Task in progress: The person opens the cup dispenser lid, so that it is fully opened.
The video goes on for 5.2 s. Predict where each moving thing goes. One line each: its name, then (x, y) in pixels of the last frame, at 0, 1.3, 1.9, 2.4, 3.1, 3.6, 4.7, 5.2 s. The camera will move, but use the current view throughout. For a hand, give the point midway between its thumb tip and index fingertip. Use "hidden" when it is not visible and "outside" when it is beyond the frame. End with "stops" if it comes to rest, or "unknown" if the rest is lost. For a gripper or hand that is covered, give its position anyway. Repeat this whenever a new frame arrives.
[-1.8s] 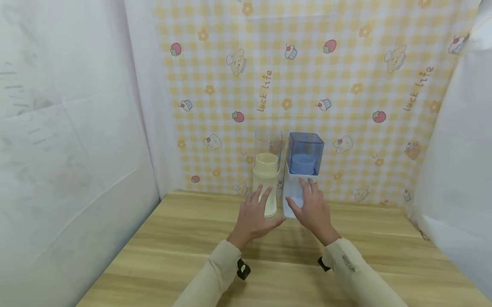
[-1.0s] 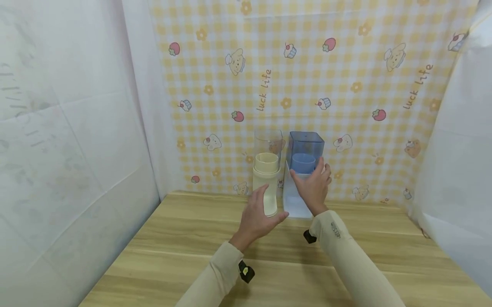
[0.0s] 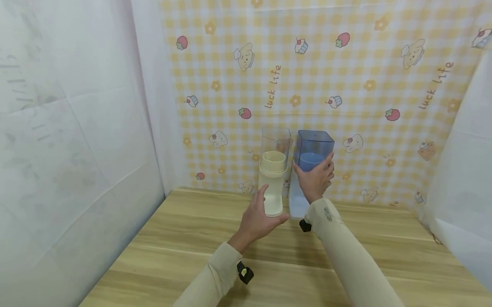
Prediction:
light blue cup dispenser base: (304, 184) (309, 193) (310, 200) (308, 207) (305, 219) (303, 226) (301, 251) (302, 260)
translucent blue dispenser lid: (314, 151) (318, 157) (319, 163) (318, 169) (315, 180) (314, 186) (309, 205) (311, 215)
left hand: (276, 200) (275, 204) (275, 208) (274, 217) (270, 221) unknown
right hand: (312, 157) (319, 166) (323, 173) (325, 180) (328, 191) (330, 197) (326, 214) (329, 221)

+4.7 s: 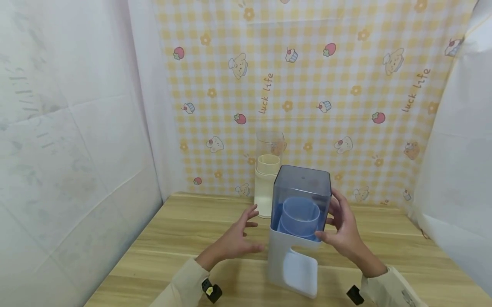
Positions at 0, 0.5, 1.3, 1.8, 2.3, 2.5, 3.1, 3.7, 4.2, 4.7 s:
left hand: (259, 224) (262, 232) (275, 231) (278, 228) stops
right hand: (318, 209) (320, 215) (321, 211) (313, 202) (313, 203) (314, 203) (314, 204) (314, 198) (315, 202) (316, 198)

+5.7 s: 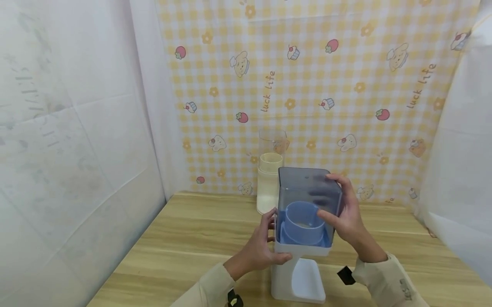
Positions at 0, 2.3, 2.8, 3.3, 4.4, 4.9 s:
light blue cup dispenser base: (300, 252) (296, 244) (294, 240) (293, 234) (291, 224) (292, 221)
translucent blue dispenser lid: (307, 206) hidden (368, 201) (365, 202) (357, 208) (354, 212)
left hand: (284, 233) (277, 225) (277, 219) (274, 215) (270, 201) (269, 201)

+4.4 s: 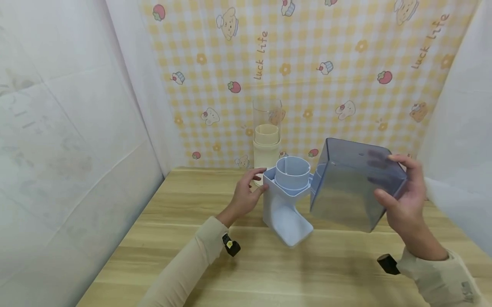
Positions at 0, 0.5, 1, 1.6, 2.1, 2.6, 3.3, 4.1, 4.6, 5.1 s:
light blue cup dispenser base: (288, 200) (289, 197) (290, 195) (290, 190) (294, 187) (297, 185) (298, 182) (300, 176) (301, 171) (301, 168)
translucent blue dispenser lid: (356, 183) (353, 188) (344, 190) (336, 192) (330, 201) (326, 207) (318, 214) (313, 217) stops
left hand: (265, 178) (265, 178) (271, 178) (280, 174) (283, 172) (284, 170) (286, 168) (289, 162) (290, 157) (291, 154)
right hand: (381, 173) (375, 178) (365, 185) (353, 187) (347, 197) (343, 204) (332, 208) (325, 211) stops

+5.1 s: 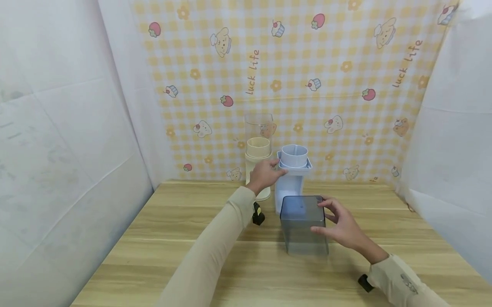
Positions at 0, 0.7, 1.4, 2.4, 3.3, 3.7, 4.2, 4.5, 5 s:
translucent blue dispenser lid: (304, 224) (304, 220) (301, 214) (299, 208) (297, 203) stops
left hand: (282, 165) (283, 160) (283, 158) (275, 173) (257, 182) (250, 180) (246, 180) stops
right hand: (314, 218) (314, 215) (312, 210) (310, 201) (309, 194) (304, 174) (283, 156) (275, 147) (264, 130)

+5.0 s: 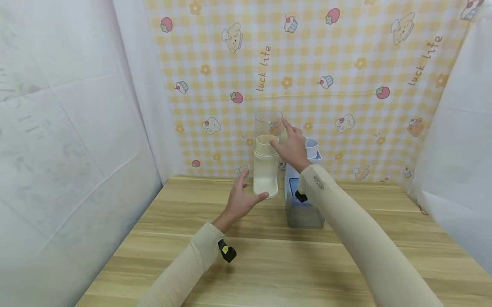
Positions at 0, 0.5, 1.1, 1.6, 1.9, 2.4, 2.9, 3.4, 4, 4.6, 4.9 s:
cream cup dispenser with clear lid: (267, 154) (267, 154) (262, 157) (258, 160) (257, 162) (258, 167) (260, 175) (262, 187) (264, 195) stops
left hand: (256, 181) (254, 183) (251, 183) (247, 183) (244, 183) (238, 180) (238, 180) (242, 182) (248, 190) stops
right hand: (275, 128) (264, 126) (262, 129) (259, 130) (259, 131) (261, 136) (265, 144) (269, 155) (273, 159) (270, 165) (268, 168)

